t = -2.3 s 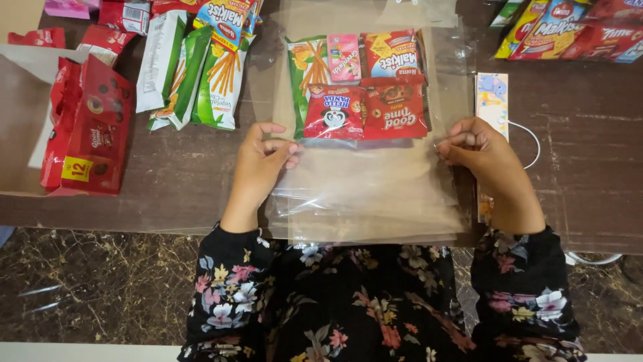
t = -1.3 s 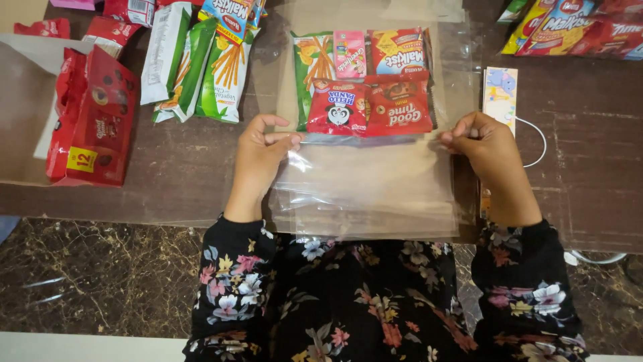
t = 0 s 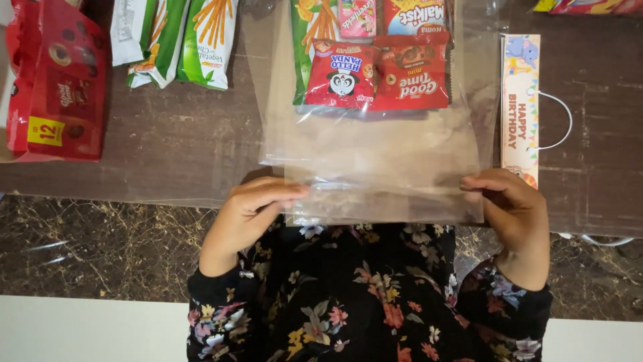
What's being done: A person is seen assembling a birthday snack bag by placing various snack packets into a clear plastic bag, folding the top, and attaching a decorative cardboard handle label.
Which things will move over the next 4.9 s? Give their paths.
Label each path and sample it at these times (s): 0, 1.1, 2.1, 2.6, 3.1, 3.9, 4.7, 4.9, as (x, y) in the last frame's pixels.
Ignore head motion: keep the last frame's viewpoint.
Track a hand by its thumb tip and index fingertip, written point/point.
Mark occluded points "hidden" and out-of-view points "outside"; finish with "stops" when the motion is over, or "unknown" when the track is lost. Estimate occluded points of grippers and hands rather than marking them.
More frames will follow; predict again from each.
clear plastic bag of snack packets: (376, 78) (375, 76) (373, 68) (373, 62) (374, 60) (375, 60) (377, 53) (378, 54)
left hand: (287, 200)/(304, 191) (291, 183)/(296, 185) (300, 175)/(300, 168) (288, 149)/(282, 146) (304, 156)/(302, 140) (301, 148)/(307, 144) (290, 121)/(275, 122) (292, 122)/(277, 122)
right hand: (469, 193)/(466, 182) (465, 180)/(477, 175) (467, 164)/(465, 163) (460, 146)/(482, 135) (460, 145)/(462, 135) (463, 146)/(455, 142) (471, 119)/(481, 111) (469, 123)/(473, 118)

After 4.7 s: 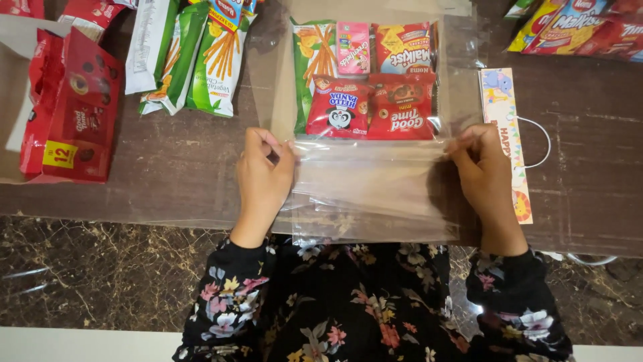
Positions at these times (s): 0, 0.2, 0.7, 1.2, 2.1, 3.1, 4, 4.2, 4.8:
left hand: (288, 146)/(274, 147) (290, 147)/(276, 147) (364, 149)/(373, 145) (367, 150)/(371, 144) (357, 146)/(361, 143) (341, 151)/(350, 141) (365, 142)/(368, 143) stops
right hand: (454, 145)/(462, 138) (452, 148)/(456, 144) (452, 147)/(455, 144) (430, 154)/(430, 138) (442, 146)/(436, 145) (447, 143)/(438, 147) (440, 143)/(433, 143) (439, 140)/(434, 141) (444, 139)/(436, 144)

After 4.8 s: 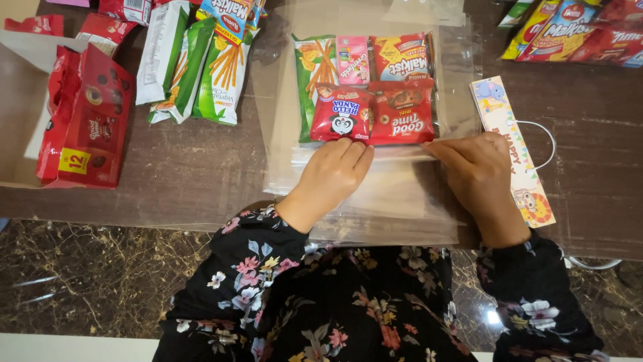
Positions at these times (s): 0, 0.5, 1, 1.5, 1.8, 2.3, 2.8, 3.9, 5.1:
Happy Birthday cardboard handle label: (512, 150) (505, 149) (530, 182) (496, 186) (501, 184) (474, 166) (468, 160) (463, 154) (456, 165)
left hand: (363, 149)/(367, 150) (353, 145)/(363, 150) (352, 148)/(362, 149) (353, 148)/(362, 149) (351, 148)/(361, 149) (360, 149)/(364, 152) (347, 150)/(362, 149) (360, 165)/(376, 149) (362, 154)/(372, 154)
right hand: (439, 143)/(431, 148) (497, 199)/(548, 180) (563, 197)/(561, 194) (555, 198)/(547, 196) (559, 194)/(547, 196) (550, 173)/(511, 168) (539, 157)/(506, 159) (541, 148)/(500, 151) (446, 155)/(439, 152)

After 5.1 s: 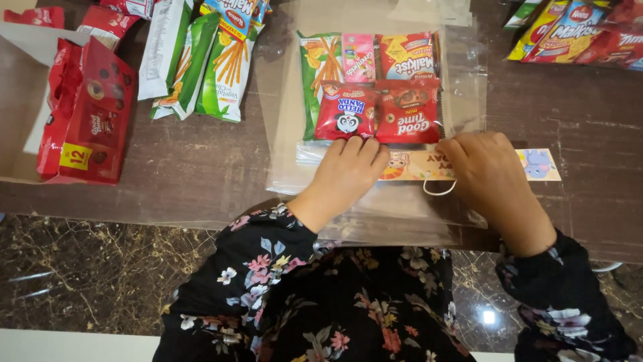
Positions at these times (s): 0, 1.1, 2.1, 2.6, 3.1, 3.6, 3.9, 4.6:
Happy Birthday cardboard handle label: (462, 165) (459, 159) (470, 136) (452, 164) (446, 165) (436, 160) (442, 157) (443, 156)
left hand: (366, 153)/(377, 152) (398, 152)/(400, 156) (378, 147)/(390, 150) (396, 157)/(399, 157) (383, 163)/(398, 157) (394, 154)/(404, 144) (400, 154)/(402, 160) (343, 154)/(343, 156)
right hand: (451, 155)/(444, 151) (454, 144)/(443, 153) (501, 141)/(558, 118) (529, 185)/(519, 159) (482, 179)/(485, 159) (475, 174)/(472, 155) (474, 169)/(462, 156) (436, 154)/(431, 155)

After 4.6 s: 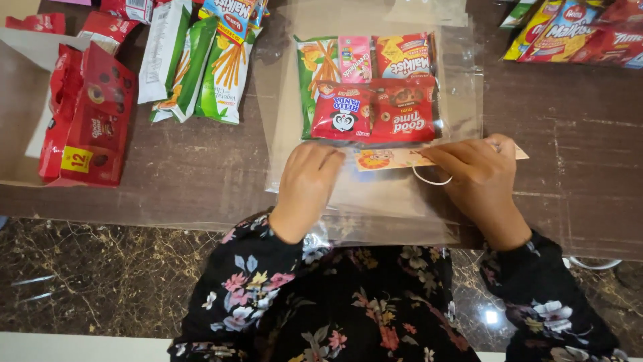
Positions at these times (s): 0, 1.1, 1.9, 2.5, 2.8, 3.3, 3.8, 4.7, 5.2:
Happy Birthday cardboard handle label: (440, 156) (430, 159) (408, 158) (401, 160) (385, 159) (369, 158) (372, 158) (377, 158) (377, 158)
left hand: (341, 155)/(341, 157) (315, 189)/(289, 149) (310, 186)/(277, 148) (301, 185)/(277, 150) (296, 187)/(276, 150) (297, 187)/(268, 150) (300, 190)/(280, 140) (290, 180)/(288, 152) (303, 186)/(298, 151)
right hand: (433, 154)/(428, 155) (409, 158)/(398, 155) (390, 162)/(375, 153) (385, 163)/(372, 157) (370, 162)/(359, 157) (352, 160)/(343, 157) stops

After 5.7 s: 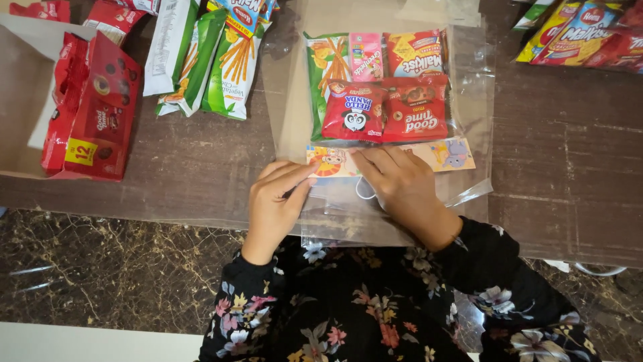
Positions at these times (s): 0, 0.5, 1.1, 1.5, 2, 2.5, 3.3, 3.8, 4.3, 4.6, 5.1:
clear plastic bag of snack packets: (379, 95) (378, 95) (379, 94) (380, 93) (380, 93) (380, 93) (386, 84) (434, 75) (426, 153) (449, 145) (429, 132)
Happy Birthday cardboard handle label: (391, 158) (389, 160) (387, 158) (387, 158) (389, 162) (390, 160) (404, 101) outside (437, 115) (475, 115) (441, 109)
left hand: (314, 179)/(318, 165) (314, 180)/(319, 166) (314, 181)/(319, 165) (315, 179)/(319, 164) (315, 182)/(319, 167) (314, 182)/(318, 166) (300, 100)/(303, 96) outside outside (441, 161)/(459, 107) (399, 234)/(406, 197)
right hand: (368, 160)/(355, 155) (397, 168)/(390, 159) (463, 167)/(465, 146) (464, 169)/(465, 147) (464, 172)/(469, 150) (459, 176)/(467, 151) (510, 105)/(510, 112) outside (408, 266)/(439, 274) (454, 254)/(492, 283) (419, 254)/(435, 229)

